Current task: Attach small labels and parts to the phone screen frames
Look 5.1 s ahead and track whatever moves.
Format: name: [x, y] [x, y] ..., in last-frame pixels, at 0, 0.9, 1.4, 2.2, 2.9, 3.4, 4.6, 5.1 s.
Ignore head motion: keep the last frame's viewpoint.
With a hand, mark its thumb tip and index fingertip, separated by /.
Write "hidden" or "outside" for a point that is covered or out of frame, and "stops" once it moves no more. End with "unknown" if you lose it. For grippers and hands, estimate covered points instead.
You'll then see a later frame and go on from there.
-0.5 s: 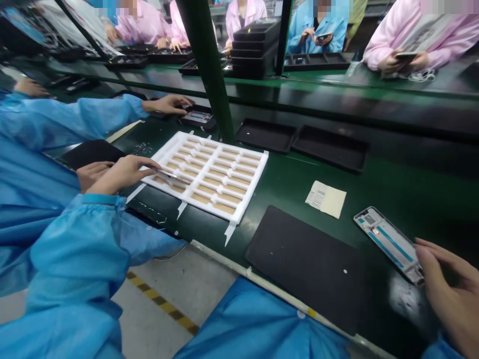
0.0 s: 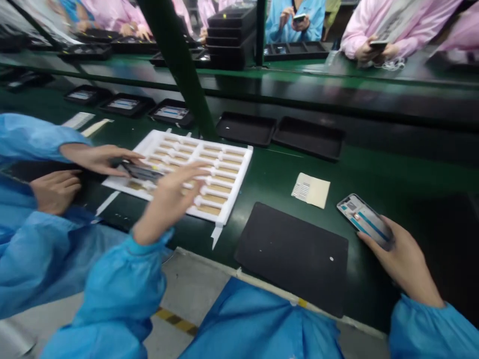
phone screen frame with blue strips: [365, 221] [292, 223] [290, 219] [312, 237] [319, 240] [319, 240] [316, 239] [314, 244]
left hand: [206, 182]/[210, 172] [311, 216]/[305, 213] [309, 212]/[297, 212] [318, 248]/[320, 236] [318, 243]/[318, 240] [320, 242]/[317, 241] [303, 241]/[318, 239] [306, 250]/[317, 245]
right hand: [360, 232]/[378, 218] [311, 181]/[308, 184] [314, 181]/[309, 181] [330, 242]/[335, 241] [339, 248]/[327, 243] [337, 250]/[326, 243] [335, 252]/[324, 238] [334, 258]/[323, 244]

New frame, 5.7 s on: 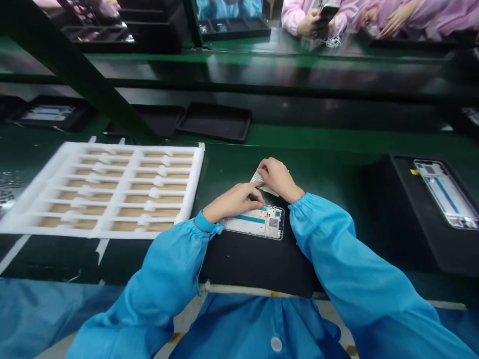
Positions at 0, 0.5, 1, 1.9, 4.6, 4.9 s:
phone screen frame with blue strips: [253, 220] [249, 221] [251, 230] [221, 261] hidden hidden
left hand: [263, 204]/[264, 207] [261, 206]/[263, 210] [254, 228]/[261, 223] [237, 257]/[246, 248] [298, 255]/[309, 255] [327, 265]/[336, 267]
right hand: [263, 168]/[259, 171] [265, 162]/[264, 165] [269, 208]/[273, 203] [266, 258]/[256, 263] unknown

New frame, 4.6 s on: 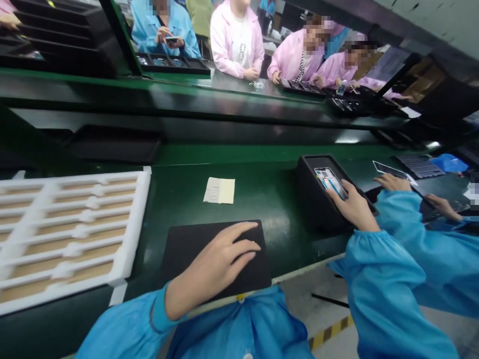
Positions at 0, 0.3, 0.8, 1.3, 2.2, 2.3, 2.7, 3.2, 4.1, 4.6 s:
phone screen frame with blue strips and yellow tab: hidden [338, 188] [256, 219] [232, 246] [243, 248] [243, 249] [241, 246] [238, 243] [227, 242] [218, 225]
phone screen frame with blue strips and yellow tab: hidden hidden hidden [322, 180] [328, 177] [327, 175] [277, 175] [262, 196] [257, 193] [257, 193]
shallow black plastic tray: [332, 189] [332, 189] [332, 189] [246, 127] [174, 149] stops
shallow black plastic tray: hidden hidden hidden [314, 185] [314, 185] [314, 185] [314, 185] [314, 185] [245, 147] [236, 152]
left hand: [249, 249]/[259, 247] [272, 250]/[279, 250] [249, 215]/[251, 209] [236, 234]/[244, 232] [242, 240]/[247, 245] [242, 240]/[247, 244] [239, 237]/[245, 237] [238, 235]/[242, 235] [229, 230]/[232, 237] [218, 215]/[222, 218]

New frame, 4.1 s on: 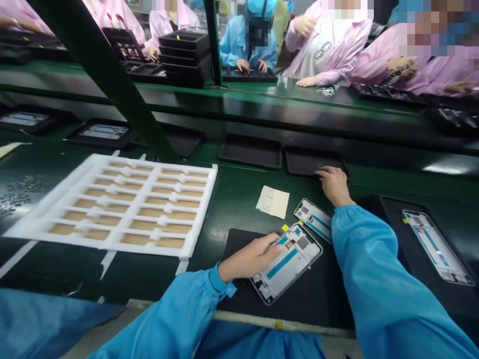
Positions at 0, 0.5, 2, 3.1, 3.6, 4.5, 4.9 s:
phone screen frame with blue strips and yellow tab: [286, 262] [273, 237] [290, 258] [292, 258] [290, 256] [255, 244] [255, 246]
shallow black plastic tray: [316, 162] [275, 164] stops
pale yellow label sheet: [272, 201] [270, 200] [285, 206] [285, 206] [285, 206] [272, 202] [270, 201]
left hand: [285, 247]/[283, 254] [272, 226]/[273, 229] [284, 264]/[289, 258] [285, 261]/[288, 259] [284, 261]/[288, 257] [265, 229]/[268, 232] [265, 231]/[267, 234]
right hand: [324, 176]/[315, 172] [271, 194]/[269, 197] [295, 258]/[298, 256] [301, 267]/[302, 270] [300, 267]/[292, 260] [264, 201]/[261, 204] [272, 188]/[272, 192]

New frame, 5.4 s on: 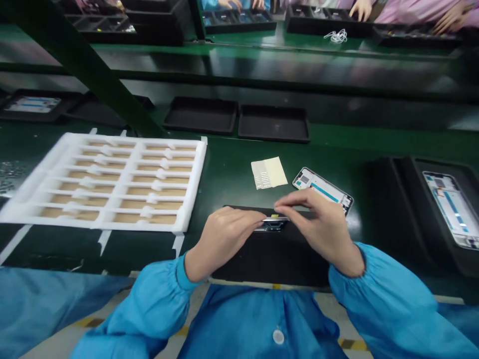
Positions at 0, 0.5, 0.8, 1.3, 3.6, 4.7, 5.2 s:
phone screen frame with blue strips and yellow tab: [262, 223] [250, 234] [245, 234] [247, 234] [52, 228] hidden hidden
phone screen frame with blue strips and yellow tab: [453, 209] [453, 209] [453, 209] [453, 209] hidden [289, 238] [290, 226]
phone screen frame with blue strips and yellow tab: hidden hidden hidden hidden hidden [460, 205] [439, 196]
shallow black plastic tray: [449, 215] [449, 215] [449, 215] [449, 215] [449, 215] [316, 120] [311, 122]
left hand: [259, 222]/[264, 218] [250, 236]/[253, 230] [247, 237]/[252, 232] [246, 237]/[252, 234] [302, 241]/[310, 224] [285, 222]/[291, 219] [283, 215]/[288, 210]
right hand: [279, 206]/[280, 203] [264, 237]/[260, 237] [265, 238]/[253, 243] [269, 246]/[257, 232] unknown

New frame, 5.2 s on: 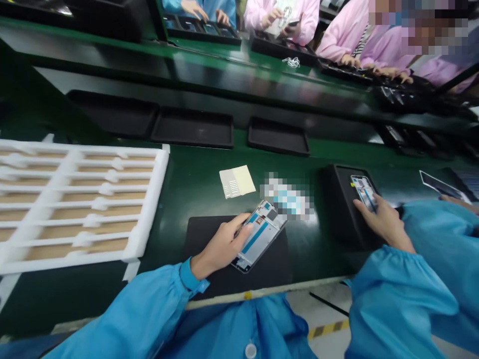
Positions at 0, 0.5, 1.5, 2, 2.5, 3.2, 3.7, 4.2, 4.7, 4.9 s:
phone screen frame with blue strips and yellow tab: [258, 235] [252, 224] [202, 193] [213, 199] [214, 200] [234, 225] [229, 233] [213, 230] [220, 235] [223, 233]
phone screen frame with blue strips and yellow tab: [367, 195] [368, 203] [268, 235] stops
shallow black plastic tray: [362, 202] [362, 202] [365, 196] [375, 121] [323, 138] [311, 144] stops
left hand: [252, 224]/[257, 218] [250, 214]/[250, 205] [195, 185]/[198, 176] [207, 191]/[210, 186] [209, 192]/[212, 187] [233, 214]/[239, 208] [232, 219]/[237, 217] [209, 230]/[221, 222] [215, 239]/[224, 229] [216, 237]/[222, 234]
right hand: [357, 201]/[370, 197] [356, 199]/[377, 198] [357, 201]/[364, 201] [383, 154]/[383, 148] [333, 145]/[326, 140] [234, 178]/[232, 181] [235, 181]/[231, 185] [250, 179]/[254, 175] [227, 232]/[232, 230] [228, 230]/[231, 232]

